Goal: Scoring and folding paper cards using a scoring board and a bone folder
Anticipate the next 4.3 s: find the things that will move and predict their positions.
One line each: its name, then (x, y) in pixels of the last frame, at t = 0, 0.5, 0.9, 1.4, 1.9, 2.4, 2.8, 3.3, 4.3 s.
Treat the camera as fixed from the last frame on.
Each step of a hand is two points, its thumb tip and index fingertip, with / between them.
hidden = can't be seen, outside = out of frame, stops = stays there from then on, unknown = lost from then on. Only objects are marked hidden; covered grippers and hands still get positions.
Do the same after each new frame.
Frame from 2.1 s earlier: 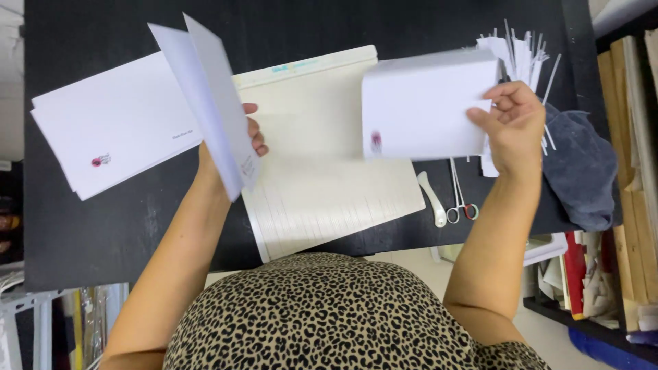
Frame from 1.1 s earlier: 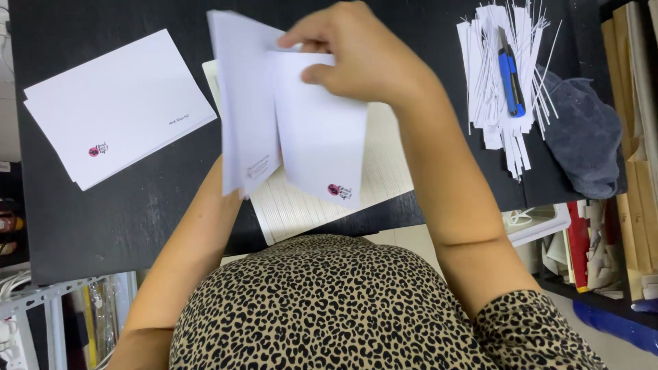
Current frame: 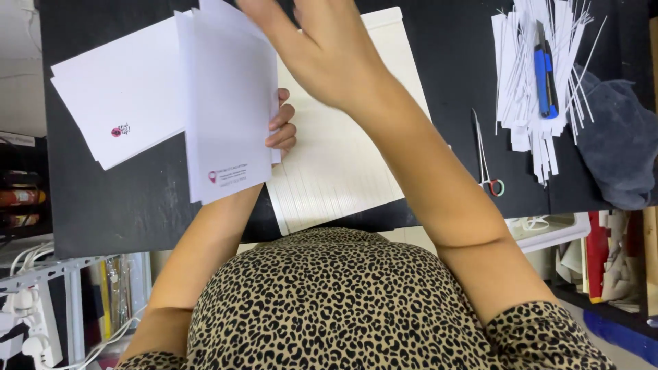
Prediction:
bunch of folded white cards: (228, 103) (346, 119) (346, 124) (345, 117) (370, 86) (481, 32) (480, 17) (470, 17) (470, 17)
white card sheet with logo: (134, 90) (134, 90) (134, 90) (134, 90) (134, 90) (134, 90) (122, 82) (49, 46) (172, 88)
left hand: (251, 94)/(283, 91) (331, 128)/(314, 108) (333, 132)/(323, 124) (302, 73)/(307, 78) (334, 131)/(333, 130) (105, 85)/(45, 43) (74, 92)/(11, 49) outside (63, 55)/(42, 46)
right hand: (252, 43)/outside (351, 129)/(358, 119) (339, 135)/(345, 123) (345, 138)/(352, 125) (381, 113)/(392, 100) (486, 53)/(520, 35) (444, 40)/(472, 10) (372, 46)/outside (237, 180)/(238, 123)

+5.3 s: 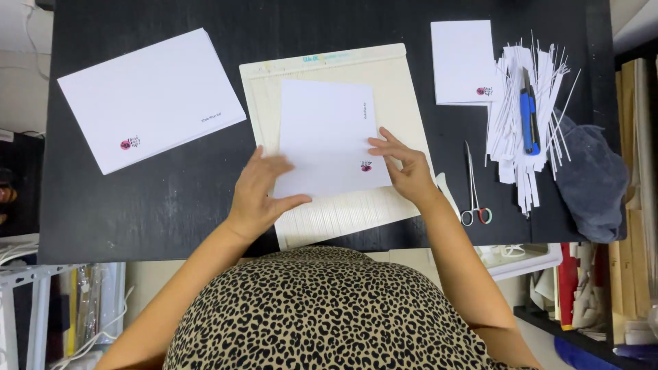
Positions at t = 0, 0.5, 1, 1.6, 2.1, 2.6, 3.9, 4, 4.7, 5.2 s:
white card sheet with logo: (329, 141) (320, 119) (323, 117) (316, 100) (313, 101) stops
left hand: (314, 207)/(290, 166) (284, 113)/(280, 96) (323, 147)/(343, 114) (319, 129)/(333, 93) (329, 129)/(328, 90) (329, 130)/(327, 92) (329, 131)/(326, 96) (329, 130)/(326, 96) (329, 131)/(325, 96) (328, 110)/(322, 95)
right hand: (381, 162)/(368, 151) (367, 122)/(370, 134) (351, 136)/(364, 105) (350, 123)/(350, 92) (341, 120)/(339, 90) (340, 120)/(338, 94) (342, 122)/(339, 98) stops

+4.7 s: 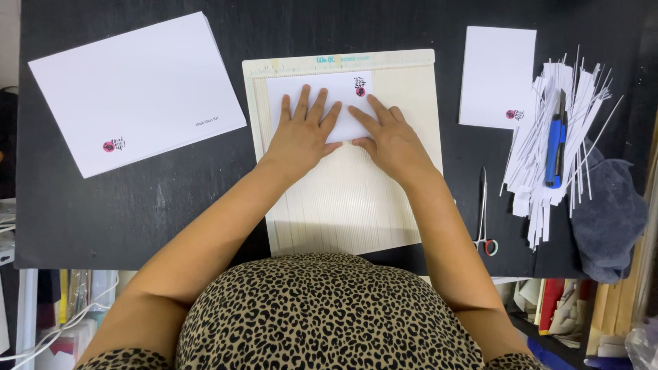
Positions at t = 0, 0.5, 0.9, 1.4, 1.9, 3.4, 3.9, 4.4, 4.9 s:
white bone folder: (460, 218) (460, 218) (460, 218) (460, 218) (460, 218) (460, 218) (455, 221) (378, 186) (330, 172)
left hand: (338, 144)/(338, 105) (340, 126)/(335, 103) (341, 130)/(337, 103) (341, 133)/(336, 104) (341, 133)/(336, 103) (327, 138)/(336, 101) (325, 135)/(341, 102) (324, 137)/(351, 102) (325, 143)/(350, 103)
right hand: (355, 141)/(354, 110) (351, 143)/(353, 113) (351, 142)/(354, 112) (352, 143)/(352, 113) (351, 143)/(353, 113) (343, 172)/(355, 130) (455, 229)/(461, 214) (394, 164)/(391, 153) (344, 143)/(343, 141)

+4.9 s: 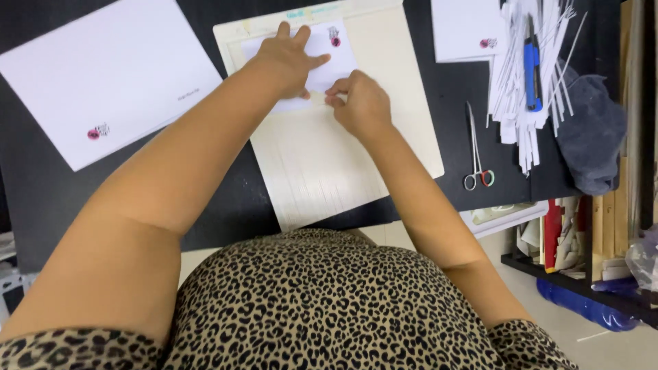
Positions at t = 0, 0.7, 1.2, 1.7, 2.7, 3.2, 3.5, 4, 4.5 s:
white bone folder: (325, 98) (351, 93) (375, 91) (347, 89) (275, 119) (291, 119) (280, 117) (323, 105) (376, 93)
left hand: (313, 98)/(330, 54) (311, 101)/(329, 53) (310, 101)/(329, 52) (294, 85)/(329, 55) (278, 79)/(330, 54) (274, 92)/(330, 54) (269, 96)/(329, 54) (267, 95)/(329, 53) (290, 122)/(329, 53)
right hand: (332, 96)/(330, 94) (355, 93)/(358, 90) (380, 91)/(380, 89) (358, 105)/(354, 86) (285, 159)/(280, 122) (306, 123)/(300, 117) (288, 115)/(293, 117) (330, 105)/(337, 110) (383, 94)/(389, 98)

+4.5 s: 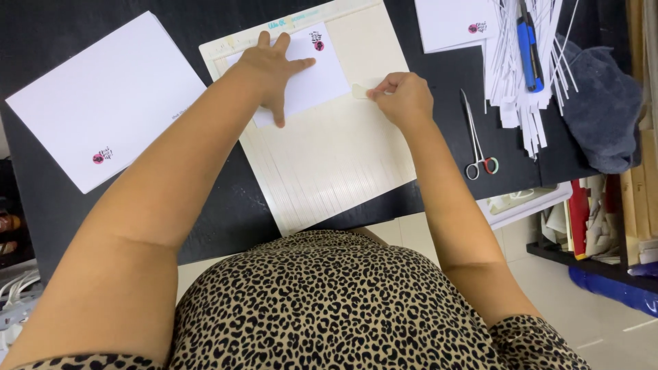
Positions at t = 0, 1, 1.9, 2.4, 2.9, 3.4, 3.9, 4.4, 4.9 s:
white card sheet with logo: (292, 74) (341, 80) outside outside stops
white card sheet with logo: (109, 99) (109, 99) (114, 102) (112, 108) (93, 47) (218, 9) (317, 96) (318, 93) (351, 80)
white bone folder: (364, 92) hidden (449, 117) (440, 111) (446, 107) (458, 85) (415, 109) (399, 115) (448, 64)
left hand: (281, 130)/(314, 59) (304, 76)/(304, 68) (118, 134)/(41, 157) (104, 145)/(67, 166) (9, 67)/outside (140, 42)/(126, 25) (313, 160)/(322, 153) (310, 166)/(328, 149) (347, 183)/(322, 113)
right hand: (372, 93)/(378, 96) (391, 82)/(395, 39) (482, 41)/(458, 28) (454, 103)/(463, 88) (458, 114)/(457, 113) (442, 90)/(445, 93) (388, 120)/(399, 78) (388, 128)/(379, 98) (410, 61)/(407, 62)

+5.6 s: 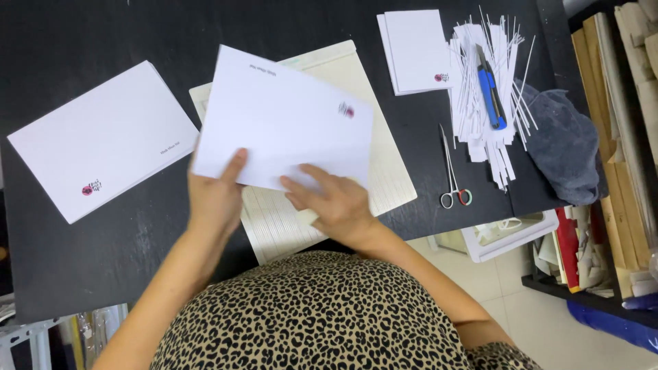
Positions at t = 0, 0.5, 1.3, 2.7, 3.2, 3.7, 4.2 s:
white card sheet with logo: (288, 125) (301, 168) (290, 145) (280, 147) (293, 147) (291, 139) (285, 139)
stack of white printed sheets: (105, 141) (105, 141) (105, 141) (91, 168) (18, 156) (108, 172) (102, 179)
white bone folder: (306, 217) (397, 155) (360, 141) (355, 138) (365, 146) (360, 136) (354, 135)
left hand: (248, 153)/(222, 128) (232, 148)/(231, 121) (149, 183)/(120, 160) (35, 187)/outside outside (182, 212)/(185, 202) (240, 214)/(230, 182)
right hand: (298, 194)/(292, 175) (355, 156)/(380, 104) (332, 159)/(329, 152) (330, 159)/(324, 146) (337, 163)/(334, 153) (332, 156)/(328, 148) (329, 156)/(325, 148)

